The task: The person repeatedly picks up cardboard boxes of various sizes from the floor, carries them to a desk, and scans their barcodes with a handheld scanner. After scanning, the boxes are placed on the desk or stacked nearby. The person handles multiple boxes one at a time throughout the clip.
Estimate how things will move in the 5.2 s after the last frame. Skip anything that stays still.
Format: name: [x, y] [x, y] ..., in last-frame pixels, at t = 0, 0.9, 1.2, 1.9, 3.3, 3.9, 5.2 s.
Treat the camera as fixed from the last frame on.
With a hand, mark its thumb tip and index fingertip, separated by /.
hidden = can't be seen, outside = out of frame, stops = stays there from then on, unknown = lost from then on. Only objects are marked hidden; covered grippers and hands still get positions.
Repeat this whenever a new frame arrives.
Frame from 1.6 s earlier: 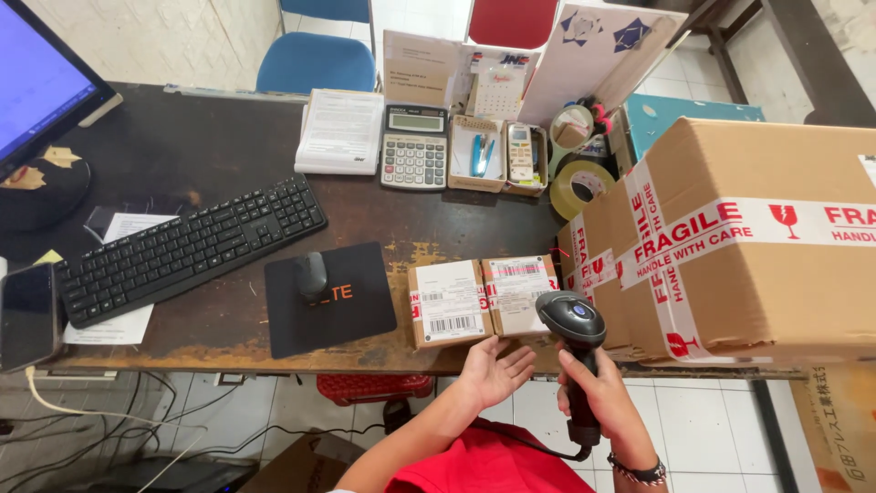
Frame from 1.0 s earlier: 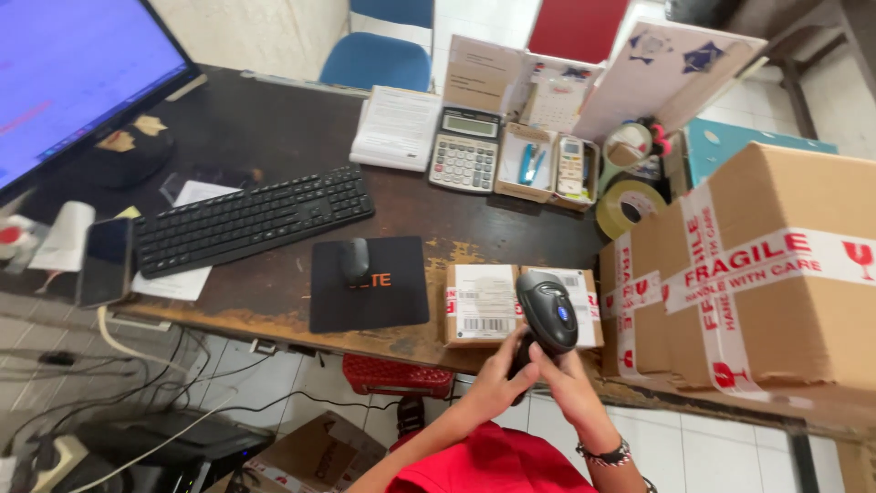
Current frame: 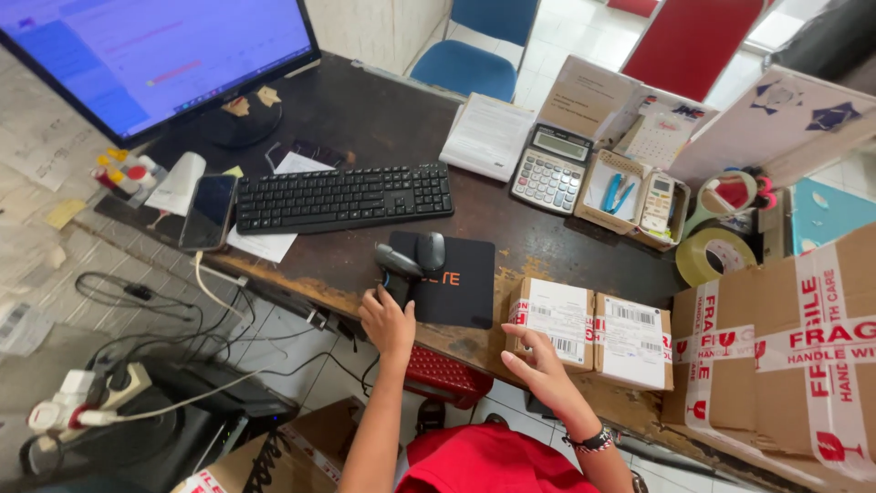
small cardboard box with barcode label: hidden hidden hidden [674, 373] [674, 373] [674, 373] [715, 386]
wide flat cardboard box with label and two fragile tape strips: hidden hidden hidden [744, 385] [744, 385] [744, 385] [801, 370]
left hand: [410, 303]/[377, 287] outside outside outside outside/[863, 430] [780, 378]/[745, 361] [774, 380]/[754, 372]
right hand: [507, 355]/[505, 328] outside outside outside outside [816, 385]/[799, 378] [819, 390]/[830, 376]

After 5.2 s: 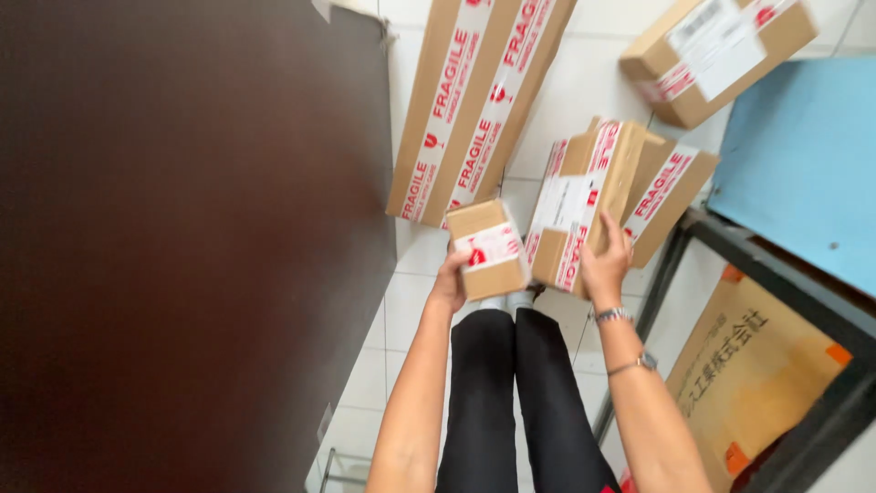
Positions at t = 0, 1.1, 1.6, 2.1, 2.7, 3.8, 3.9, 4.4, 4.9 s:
small cardboard box with barcode label: [487, 249] outside outside outside outside outside outside outside outside
wide flat cardboard box with label and two fragile tape strips: [584, 205] outside outside outside outside outside outside outside outside
left hand: [468, 254]/[473, 234] outside outside outside outside outside outside outside outside
right hand: [584, 245]/[605, 214] outside outside unknown

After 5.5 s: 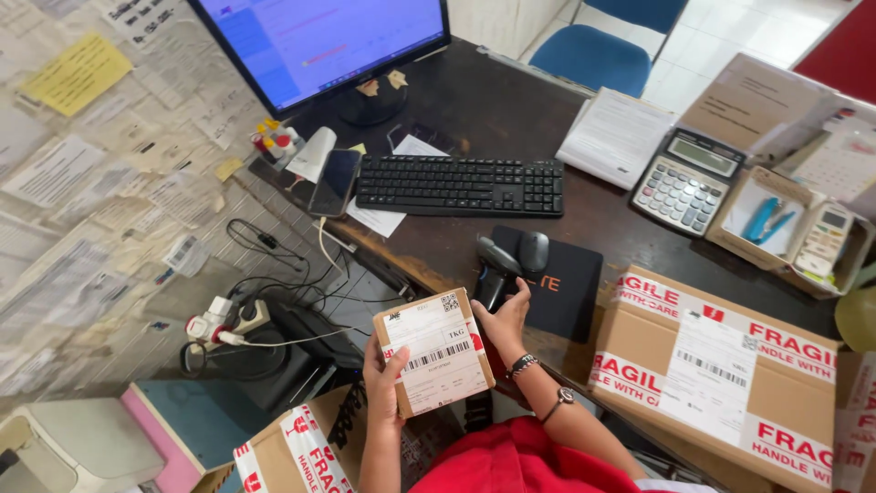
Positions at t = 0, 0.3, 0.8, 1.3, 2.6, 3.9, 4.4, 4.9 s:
black handheld barcode scanner: [495, 270] [492, 274] [558, 305] [709, 436] [791, 487] [856, 484] outside outside
small cardboard box with barcode label: [434, 352] [431, 357] [447, 332] [557, 352] [642, 360] [727, 336] stops
left hand: [404, 350]/[388, 324] [403, 355]/[383, 333] [406, 331]/[411, 308] [520, 332]/[520, 298] [607, 336]/[590, 296] [682, 369]/[663, 293] [685, 369]/[661, 298] [686, 370]/[660, 300]
right hand: [475, 301]/[521, 277] [482, 308]/[516, 280] [538, 340]/[541, 327] [680, 448]/[674, 442] outside/[739, 490] [790, 482]/[795, 477] outside outside

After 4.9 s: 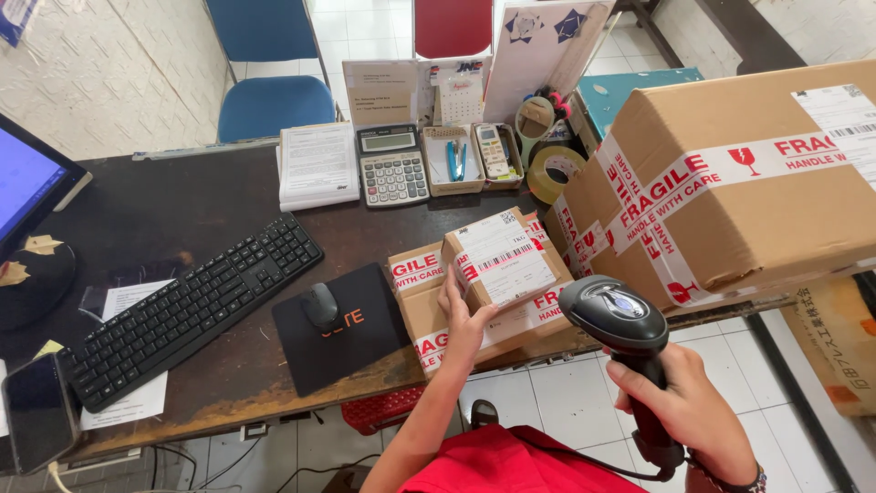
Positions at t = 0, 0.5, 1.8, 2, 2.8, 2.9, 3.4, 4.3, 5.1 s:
black handheld barcode scanner: [626, 342] [605, 343] [373, 298] [372, 301] [445, 291] hidden hidden hidden hidden
left hand: [495, 306]/[449, 266] [495, 304]/[451, 267] [402, 338]/[367, 313] [402, 336]/[363, 311] [745, 425]/[750, 404] [791, 442]/[796, 421] outside outside [779, 247]/[760, 239]
right hand: [611, 366]/[614, 365] [596, 373]/[598, 369] [401, 343]/[398, 312] [435, 349]/[430, 326] [803, 439]/[792, 417] [857, 465]/[843, 444] outside outside [802, 243]/[791, 245]

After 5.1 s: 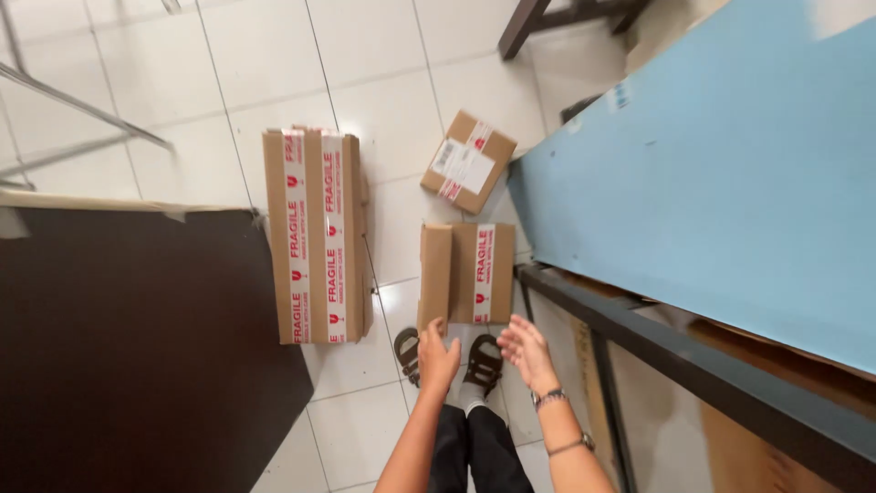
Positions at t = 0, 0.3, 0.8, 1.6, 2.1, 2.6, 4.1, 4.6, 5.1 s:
flat cardboard box with fragile tape strip: [435, 277] [435, 277] [404, 214] [397, 203] [396, 196] [409, 217] [461, 161] [443, 177] [410, 229]
flat cardboard box with fragile tape strip: [482, 274] [482, 274] [482, 274] [462, 169] [466, 181] [474, 231] [496, 206] [488, 222] [469, 282]
left hand: [455, 338]/[437, 316] [446, 259]/[409, 240] [433, 253]/[400, 228] [431, 238]/[387, 225] [417, 242]/[381, 217] [417, 268]/[399, 233] [444, 178]/[438, 180] [453, 183]/[451, 187] [405, 250]/[411, 239]
right hand: [514, 323]/[511, 315] [486, 243]/[496, 239] [468, 228]/[478, 217] [480, 182]/[499, 170] [482, 202]/[500, 187] [505, 242]/[499, 224] [533, 233]/[518, 227] [506, 227]/[497, 225] [493, 281]/[481, 278]

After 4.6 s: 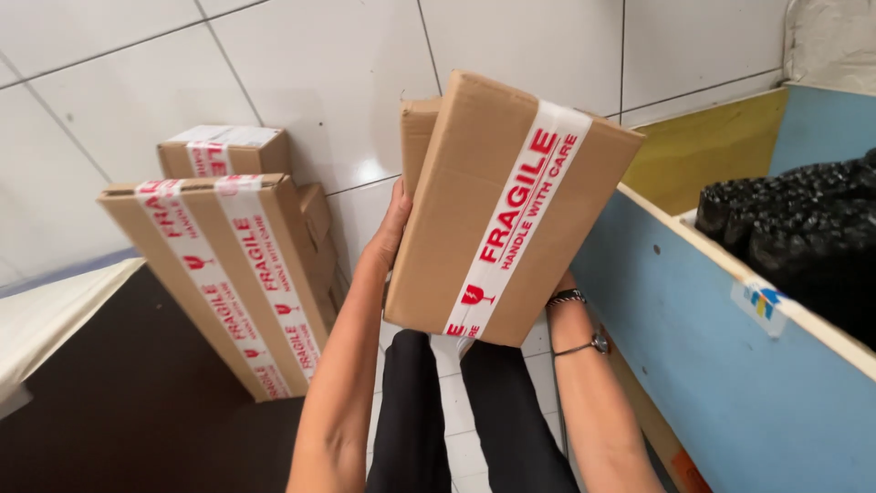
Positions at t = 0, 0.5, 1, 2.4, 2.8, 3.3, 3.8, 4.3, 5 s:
flat cardboard box with fragile tape strip: [422, 144] [338, 313] outside outside outside outside outside outside outside
flat cardboard box with fragile tape strip: [509, 212] [475, 403] outside outside outside outside outside outside outside
left hand: [422, 179]/[428, 174] [306, 423]/[344, 345] outside outside outside outside outside outside outside
right hand: [542, 225]/[526, 215] [524, 399]/[502, 371] outside outside outside outside outside outside outside

